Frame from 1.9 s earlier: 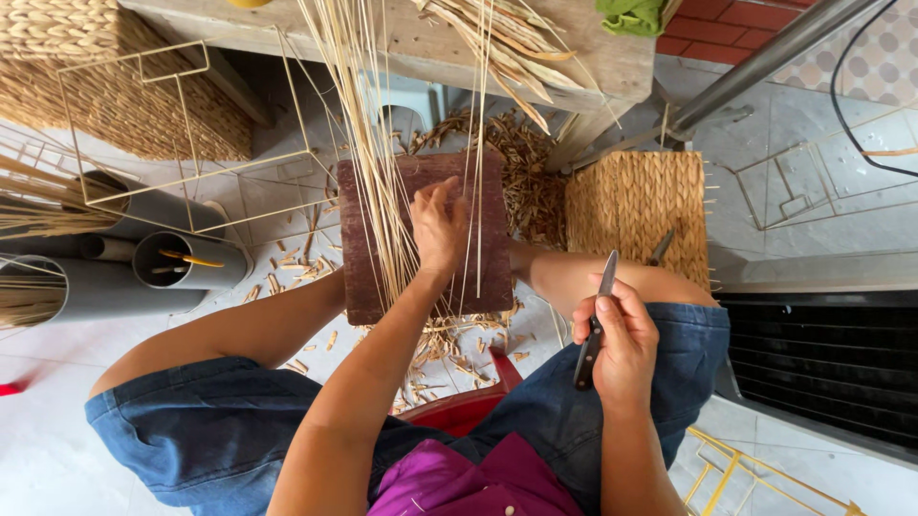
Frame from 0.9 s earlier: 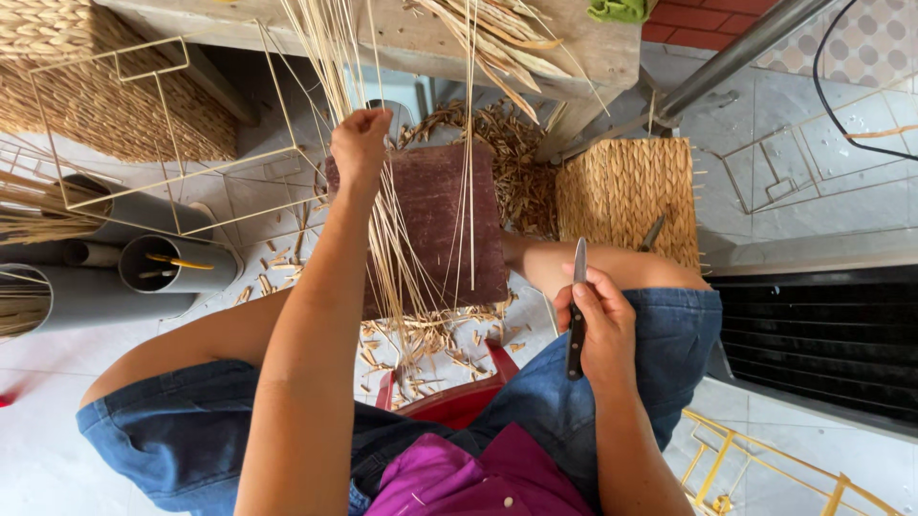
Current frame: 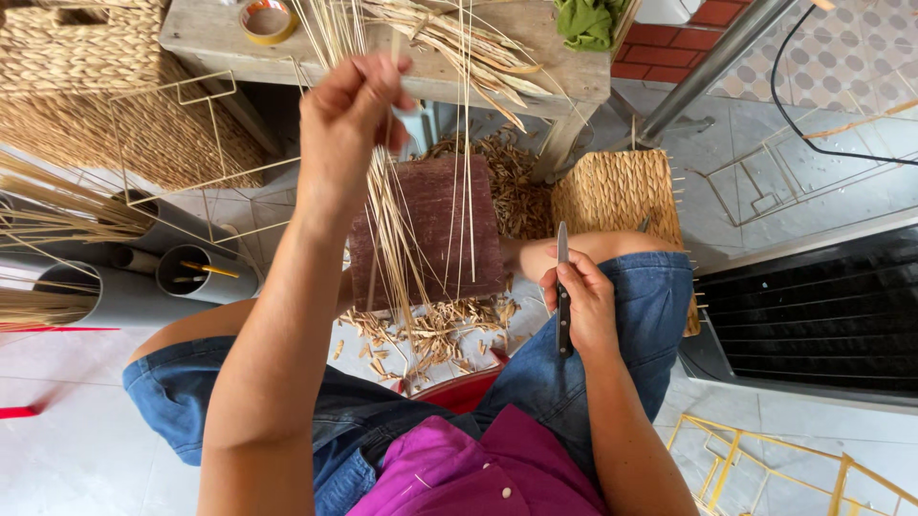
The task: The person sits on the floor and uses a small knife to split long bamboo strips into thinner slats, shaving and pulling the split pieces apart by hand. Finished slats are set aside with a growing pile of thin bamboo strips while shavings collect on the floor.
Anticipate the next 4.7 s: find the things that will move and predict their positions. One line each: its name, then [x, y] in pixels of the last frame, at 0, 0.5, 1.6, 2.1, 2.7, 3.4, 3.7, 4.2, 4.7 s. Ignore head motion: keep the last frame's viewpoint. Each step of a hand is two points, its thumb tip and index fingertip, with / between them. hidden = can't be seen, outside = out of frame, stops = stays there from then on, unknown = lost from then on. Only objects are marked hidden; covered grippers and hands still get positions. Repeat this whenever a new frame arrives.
small black-handled knife: [564, 290] [504, 339] [565, 330] [599, 321] [669, 314] [701, 306] [740, 304] [721, 412] [610, 347]
long thin bamboo strip: [396, 50] [538, 268] [497, 329] [472, 342] [454, 351] [468, 363] [447, 333] [443, 297] [476, 333]
thin curved bamboo shaving: hidden hidden [526, 330] [529, 359] [586, 408] [627, 399] [838, 334] hidden hidden
left hand: [390, 77]/[407, 79] [406, 356]/[410, 350] [380, 392]/[389, 381] [342, 400]/[351, 392] [318, 401]/[327, 393] [367, 401]/[376, 391] [343, 392]/[351, 383] [352, 374]/[361, 367] [379, 393]/[385, 385]
right hand: [560, 266]/[549, 252] [502, 329]/[491, 294] [567, 313]/[554, 289] [600, 307]/[585, 279] [676, 298]/[666, 267] [715, 280]/[725, 242] [754, 276]/[768, 248] [711, 398]/[711, 388] [613, 343]/[601, 296]

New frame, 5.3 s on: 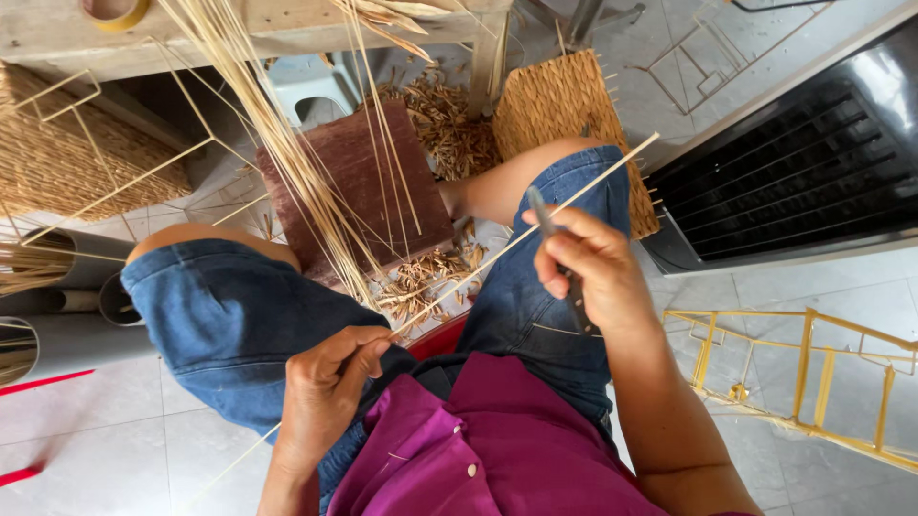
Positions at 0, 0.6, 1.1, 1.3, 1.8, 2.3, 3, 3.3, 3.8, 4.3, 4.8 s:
small black-handled knife: [561, 259] [618, 258] [561, 248] [612, 216] [507, 266] [494, 270] [559, 235] [639, 196] [506, 263] [562, 231] [604, 204]
long thin bamboo strip: [438, 301] [456, 249] [434, 281] [415, 297] [407, 304] [402, 303] [387, 326] [380, 318] [388, 318] [379, 328] [378, 322]
left hand: [383, 343]/[389, 332] [390, 296]/[395, 286] [353, 338]/[359, 327] [327, 352]/[332, 340] [360, 352]/[362, 339] [358, 346]/[364, 337] [333, 373]/[343, 369] [315, 376]/[323, 368] [334, 367]/[342, 360] [327, 375]/[336, 366] [326, 373]/[334, 365]
right hand: [554, 241]/[530, 219] [615, 243]/[602, 206] [560, 229]/[536, 206] [620, 190]/[602, 162] [497, 255]/[477, 228] [485, 254]/[461, 237] [560, 215]/[536, 199] [651, 169]/[638, 142] [501, 251]/[482, 217] [555, 212]/[553, 158] [608, 179]/[622, 129]

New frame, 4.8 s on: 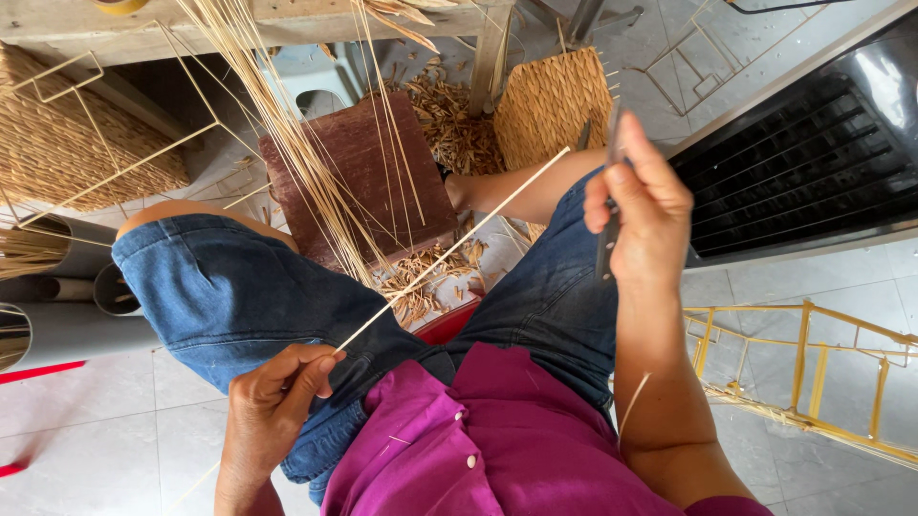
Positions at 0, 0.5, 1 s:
small black-handled knife: [610, 193] [487, 281] [509, 260]
long thin bamboo strip: [382, 311] [393, 282] [395, 305]
left hand: [329, 361]/[337, 353] [348, 335]/[345, 323] [351, 348]/[348, 338]
right hand: [614, 168]/[628, 119] [485, 272]/[464, 217] [503, 243]/[477, 222]

